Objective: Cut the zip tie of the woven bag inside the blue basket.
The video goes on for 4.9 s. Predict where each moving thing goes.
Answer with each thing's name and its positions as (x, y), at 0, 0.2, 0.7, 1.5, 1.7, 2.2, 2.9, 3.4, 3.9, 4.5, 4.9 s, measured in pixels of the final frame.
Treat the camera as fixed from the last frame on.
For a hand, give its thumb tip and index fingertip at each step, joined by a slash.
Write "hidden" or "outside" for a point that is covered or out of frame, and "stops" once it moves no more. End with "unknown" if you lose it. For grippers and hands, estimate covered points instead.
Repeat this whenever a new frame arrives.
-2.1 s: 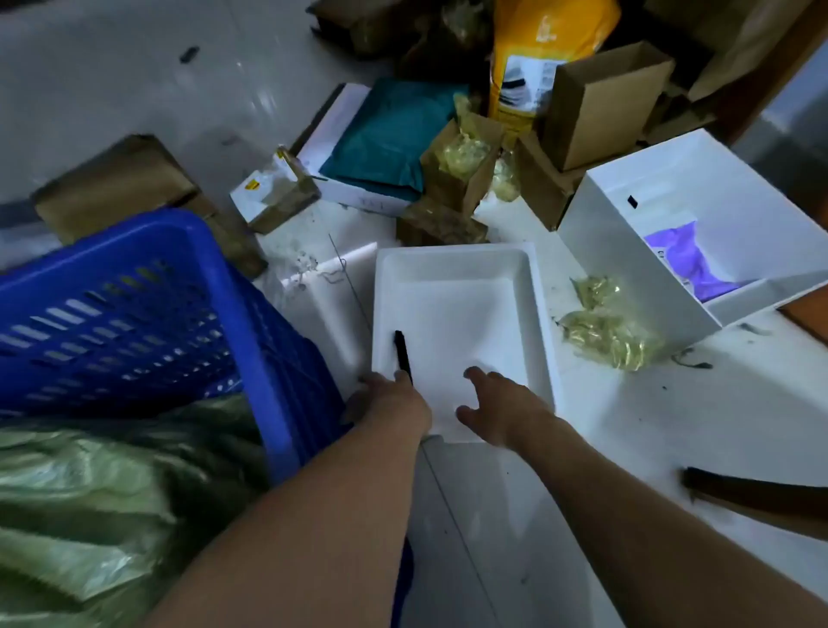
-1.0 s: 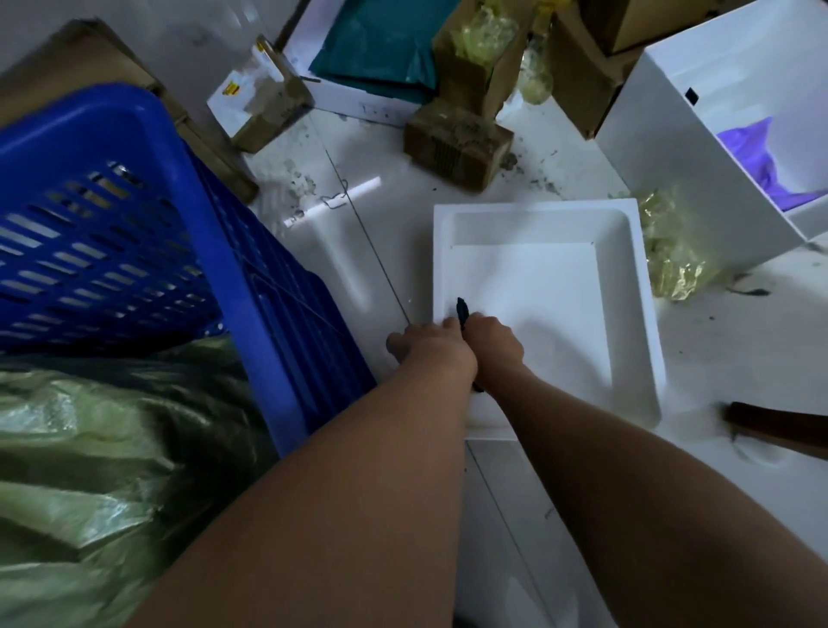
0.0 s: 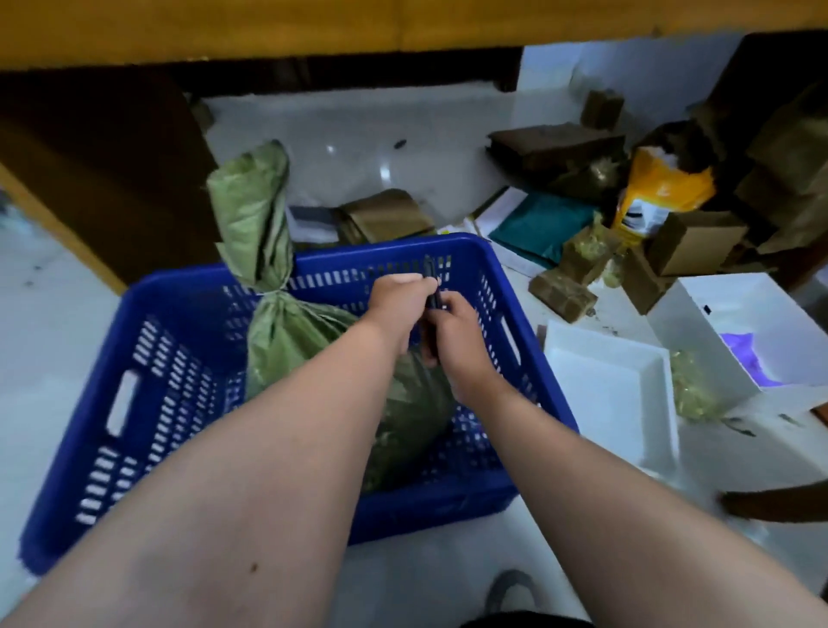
black utility knife: (432, 295) (369, 297) (293, 304) (297, 301) (289, 297) (284, 307) (287, 324) (280, 321) stops
green woven bag: (349, 369) (349, 369) (349, 369) (349, 369) (322, 404) (333, 411) (333, 410) (329, 413) (328, 415) (322, 415) (329, 416)
left hand: (433, 285)/(436, 285) (364, 289)/(371, 292) (284, 305)/(302, 298) (292, 300)/(296, 297) (260, 293)/(265, 294) (273, 294)/(252, 298) (274, 308)/(287, 318) (275, 314)/(280, 327) (268, 315)/(272, 329) (269, 325)/(265, 333) (266, 313)/(288, 325)
right hand: (426, 318)/(420, 313) (370, 326)/(357, 324) (292, 320)/(273, 324) (303, 312)/(288, 321) (301, 315)/(292, 322) (295, 313)/(285, 320) (296, 333)/(290, 339) (289, 331)/(281, 338) (290, 331)/(281, 342) (275, 316)/(257, 322) (281, 324)/(273, 339)

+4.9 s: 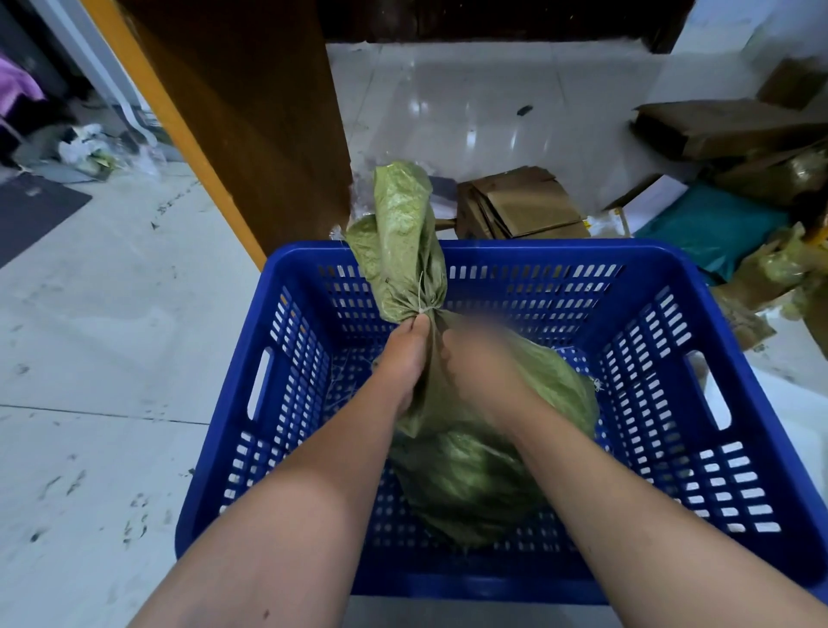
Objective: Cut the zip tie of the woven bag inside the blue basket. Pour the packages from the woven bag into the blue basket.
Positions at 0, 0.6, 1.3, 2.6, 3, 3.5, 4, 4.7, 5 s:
black utility knife: (449, 331) (451, 330) (471, 314) (530, 275) (598, 245) (731, 340) (710, 311) outside outside
green woven bag: (466, 434) (467, 430) (462, 427) (488, 410) (516, 385) (525, 285) (513, 292) (563, 263) (608, 311)
white zip tie: (424, 309) (424, 309) (409, 300) hidden hidden hidden hidden hidden hidden
left hand: (424, 313)/(442, 328) (425, 314)/(443, 328) (419, 303)/(435, 313) (502, 414)/(467, 327) (478, 276)/(469, 283) (346, 276)/(385, 270) (365, 280)/(403, 289) (414, 216)/(363, 179) (456, 108)/(387, 65)
right hand: (449, 333)/(442, 352) (458, 314)/(456, 321) (476, 308)/(452, 309) (501, 315)/(508, 303) (544, 277)/(555, 259) (685, 295)/(641, 340) (667, 273)/(642, 308) (661, 113)/(763, 127) (748, 52)/outside

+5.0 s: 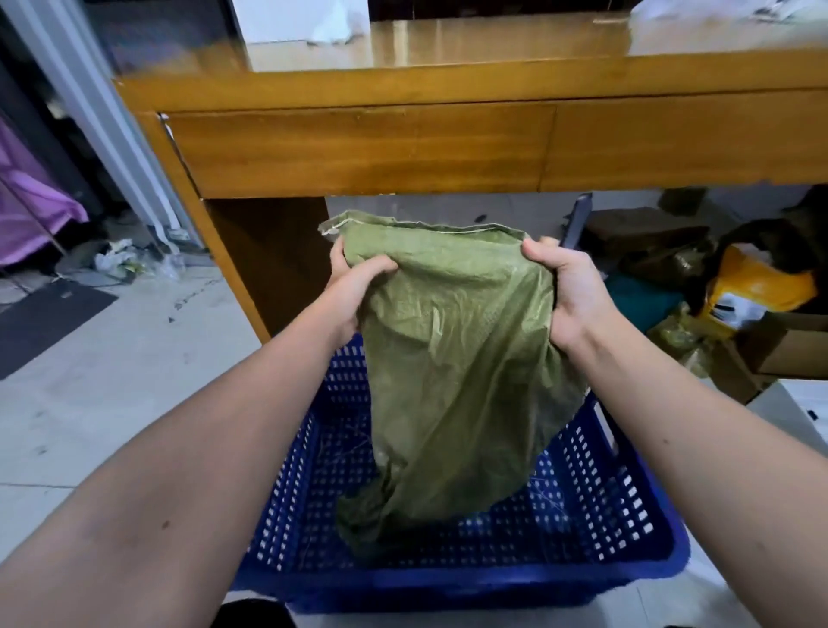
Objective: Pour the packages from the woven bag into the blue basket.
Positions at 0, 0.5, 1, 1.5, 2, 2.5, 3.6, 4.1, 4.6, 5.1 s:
black utility knife: (576, 225) (620, 215) (579, 155) (644, 40) hidden hidden (680, 115) (506, 299) (513, 289) (568, 255)
green woven bag: (455, 363) (470, 385) (459, 355) (440, 270) (495, 226) (488, 183) (413, 278) (399, 265) (398, 268) (407, 272)
left hand: (393, 263)/(359, 237) (399, 247)/(404, 248) (400, 111)/(408, 118) (364, 107)/(381, 84) (459, 256)/(440, 212) (420, 220)/(410, 184) (314, 250)/(329, 269) (318, 226)/(360, 258) (313, 232)/(353, 250) (276, 225)/(239, 256)
right hand: (512, 247)/(537, 252) (540, 250)/(586, 255) (528, 183)/(521, 185) (517, 97)/(542, 92) (580, 105)/(538, 128) (536, 139)/(519, 166) (601, 159)/(630, 156) (475, 316)/(488, 336) (451, 268)/(489, 301) (532, 279)/(540, 268)

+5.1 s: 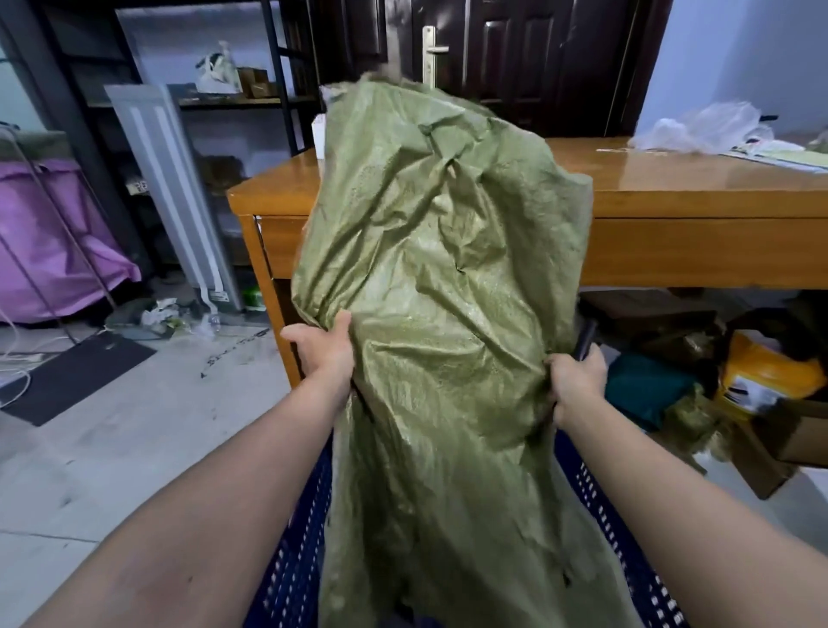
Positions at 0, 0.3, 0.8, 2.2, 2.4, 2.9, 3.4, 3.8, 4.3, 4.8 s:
black utility knife: (585, 342) (582, 303) (608, 297) (506, 369) (554, 337) (568, 346) (579, 353) (569, 355) (557, 358) (534, 336)
green woven bag: (446, 350) (459, 348) (467, 318) (455, 505) (518, 507) (450, 469) (484, 415) (464, 460) (477, 446) (464, 431)
left hand: (342, 308)/(306, 330) (317, 307)/(313, 310) (316, 287)/(331, 270) (421, 322)/(415, 281) (416, 390)/(407, 355) (400, 283)/(393, 289) (418, 361)/(415, 346) (429, 340)/(418, 334) (392, 312)/(385, 312) (495, 302)/(483, 329)
right hand: (554, 361)/(561, 351) (544, 337)/(550, 308) (599, 326)/(606, 331) (508, 415)/(523, 410) (527, 375)/(536, 383) (524, 418)/(529, 420) (570, 380)/(556, 384) (518, 417)/(524, 407) (546, 402)/(545, 401) (518, 374)/(505, 373)

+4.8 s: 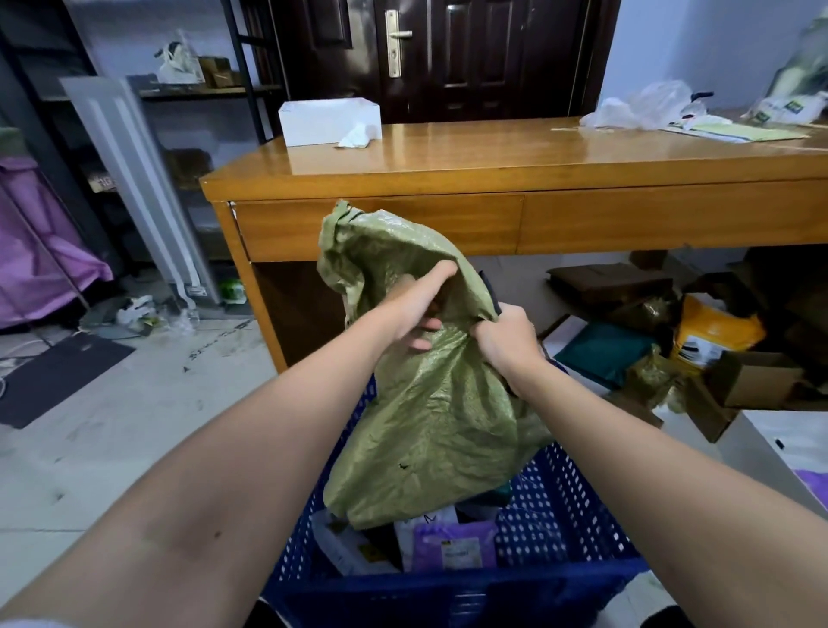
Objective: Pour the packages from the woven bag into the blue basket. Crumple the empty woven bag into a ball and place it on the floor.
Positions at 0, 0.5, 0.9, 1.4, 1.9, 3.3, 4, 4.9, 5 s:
black utility knife: (490, 295) (488, 295) (488, 291) (490, 290) (484, 307) hidden (497, 314) (414, 544) (411, 565)
green woven bag: (433, 382) (433, 367) (435, 378) (456, 347) (447, 301) (443, 339) (458, 373) outside outside
left hand: (453, 266)/(446, 292) (420, 266)/(441, 276) (422, 291)/(413, 300) (419, 303)/(426, 313) (403, 284)/(435, 300) (416, 304)/(426, 328) (419, 372)/(442, 353) (363, 600)/(381, 580) outside/(375, 619)
right hand: (478, 330)/(467, 330) (428, 309)/(471, 290) (446, 327)/(450, 318) (453, 315)/(450, 295) (437, 319)/(450, 308) (442, 344)/(453, 318) (449, 334)/(459, 319) (358, 573)/(396, 531) (357, 608)/(396, 550)

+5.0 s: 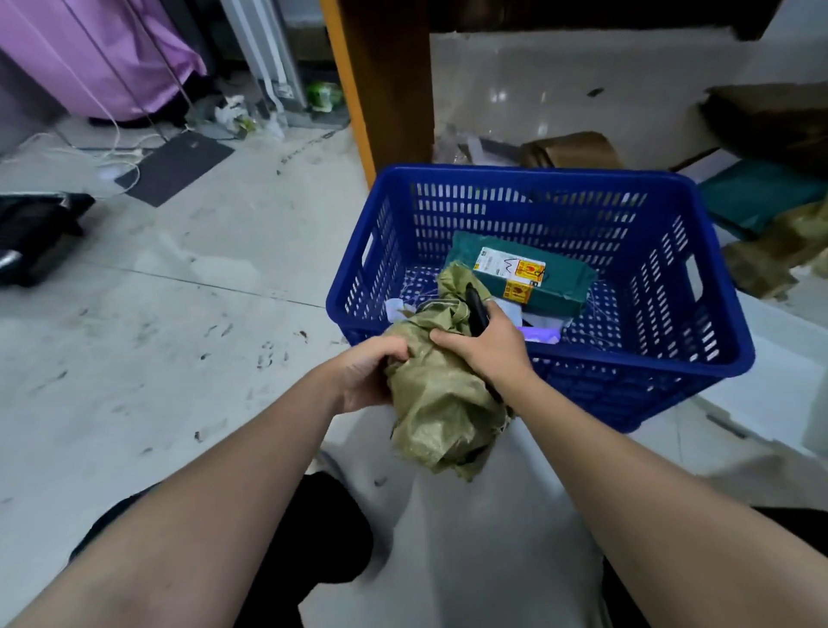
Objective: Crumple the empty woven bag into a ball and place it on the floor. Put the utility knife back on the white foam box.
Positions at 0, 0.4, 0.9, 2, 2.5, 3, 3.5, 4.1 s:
black utility knife: (476, 312) (444, 381) hidden (427, 385) (416, 345) (506, 264) (593, 214) (810, 241)
green woven bag: (442, 382) (417, 446) (436, 460) (431, 445) (427, 446) (427, 446) (427, 446) hidden
left hand: (411, 358)/(436, 346) (385, 428)/(400, 413) (412, 441)/(408, 433) (404, 395)/(413, 389) (401, 355)/(406, 361) (487, 263)/(495, 259) (568, 203)/(580, 207) (777, 227)/(801, 228)
right hand: (422, 326)/(462, 305) (414, 409)/(434, 376) (428, 421)/(449, 411) (427, 390)/(434, 391) (422, 352)/(432, 356) (513, 275)/(525, 281) (608, 211)/(603, 222) outside/(827, 245)

